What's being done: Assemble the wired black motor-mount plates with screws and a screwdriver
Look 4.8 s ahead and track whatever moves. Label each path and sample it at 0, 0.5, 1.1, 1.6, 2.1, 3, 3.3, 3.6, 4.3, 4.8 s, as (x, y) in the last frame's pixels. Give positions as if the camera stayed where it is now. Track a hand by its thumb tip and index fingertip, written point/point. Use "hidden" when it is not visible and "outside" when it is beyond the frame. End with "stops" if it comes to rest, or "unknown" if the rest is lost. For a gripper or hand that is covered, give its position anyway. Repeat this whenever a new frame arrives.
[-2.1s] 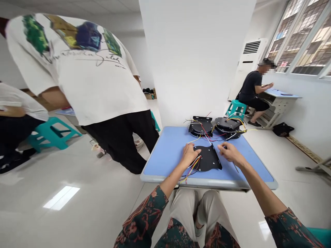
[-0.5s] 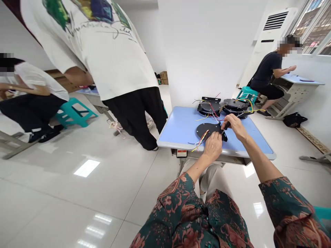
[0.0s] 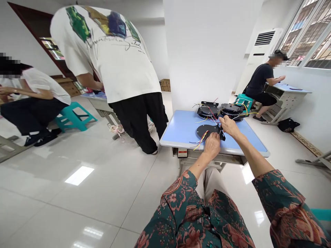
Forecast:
left hand: (217, 141)/(220, 138) (217, 138)/(219, 136) (220, 134)/(220, 136) (220, 134)/(220, 136) (220, 134)/(220, 136) (221, 135)/(219, 136) (221, 135)/(220, 135) (220, 149)/(223, 143) (174, 159)/(181, 162) (174, 155)/(181, 158)
right hand: (220, 118)/(219, 122) (218, 119)/(218, 123) (221, 122)/(224, 122) (221, 125)/(220, 124) (221, 122)/(222, 121) (222, 124)/(219, 123) (222, 123)/(219, 123) (222, 124)/(220, 123) (221, 123)/(220, 122) (219, 122)/(219, 121)

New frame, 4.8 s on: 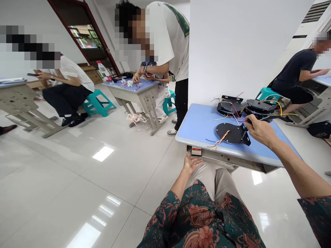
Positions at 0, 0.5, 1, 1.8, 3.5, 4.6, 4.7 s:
smartphone showing a timer: (197, 151) (197, 153) (196, 151) (196, 155) (200, 117) stops
left hand: (187, 152)/(194, 155) (188, 150)/(193, 151) (189, 146)/(196, 147) (192, 154)/(198, 155) (190, 123)/(199, 121) stops

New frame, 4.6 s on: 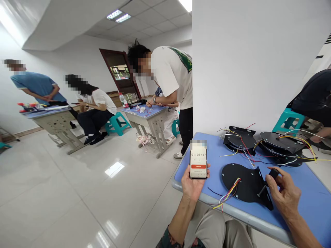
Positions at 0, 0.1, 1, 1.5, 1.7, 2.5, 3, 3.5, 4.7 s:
smartphone showing a timer: (199, 160) (198, 160) (199, 160) (199, 161) (199, 161) (198, 163) (186, 191) (186, 188) (190, 182)
left hand: (190, 163)/(200, 158) (190, 163)/(200, 158) (191, 163)/(201, 158) (191, 163)/(202, 159) (191, 163)/(203, 159) (190, 166)/(200, 162) (178, 189)/(191, 188) (179, 188)/(190, 186) (189, 207)/(171, 191)

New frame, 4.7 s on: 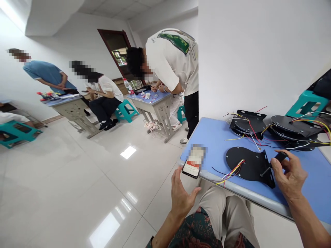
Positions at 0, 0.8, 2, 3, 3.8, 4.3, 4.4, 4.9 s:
black-handled screwdriver: hidden (274, 161) (274, 162) (280, 162) (283, 163) (271, 166) (271, 164) (275, 160)
smartphone showing a timer: (194, 162) (192, 155) stops
left hand: (193, 183)/(177, 169) (195, 167)/(181, 155) (264, 174)/(265, 176) (265, 177)/(262, 176) (264, 176)/(263, 176) (262, 175)/(263, 176) (262, 175)/(263, 176) (258, 174)/(258, 175)

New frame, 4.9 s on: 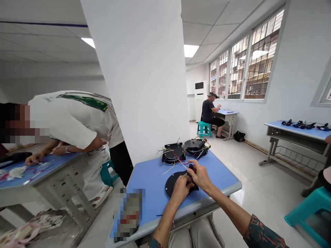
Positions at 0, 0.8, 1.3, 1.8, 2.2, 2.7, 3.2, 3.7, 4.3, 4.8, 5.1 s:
black-handled screwdriver: (190, 168) (196, 168) (201, 167) (190, 160) (188, 161) (188, 161) (188, 160) (187, 161) (186, 160) (185, 160) (182, 161)
left hand: (191, 185)/(191, 186) (191, 182)/(193, 184) (150, 196)/(156, 196) (157, 190)/(160, 188) (180, 169)/(184, 167) (182, 172)/(186, 169) (182, 171)/(186, 169) (183, 172)/(187, 170) stops
right hand: (189, 170)/(186, 164) (196, 168)/(193, 162) (201, 164)/(202, 160) (190, 159)/(189, 155) (188, 160)/(186, 156) (188, 159)/(185, 156) (189, 159)/(187, 155) (188, 160)/(184, 157) (183, 161)/(182, 158) (184, 159)/(183, 160) (182, 160)/(178, 161)

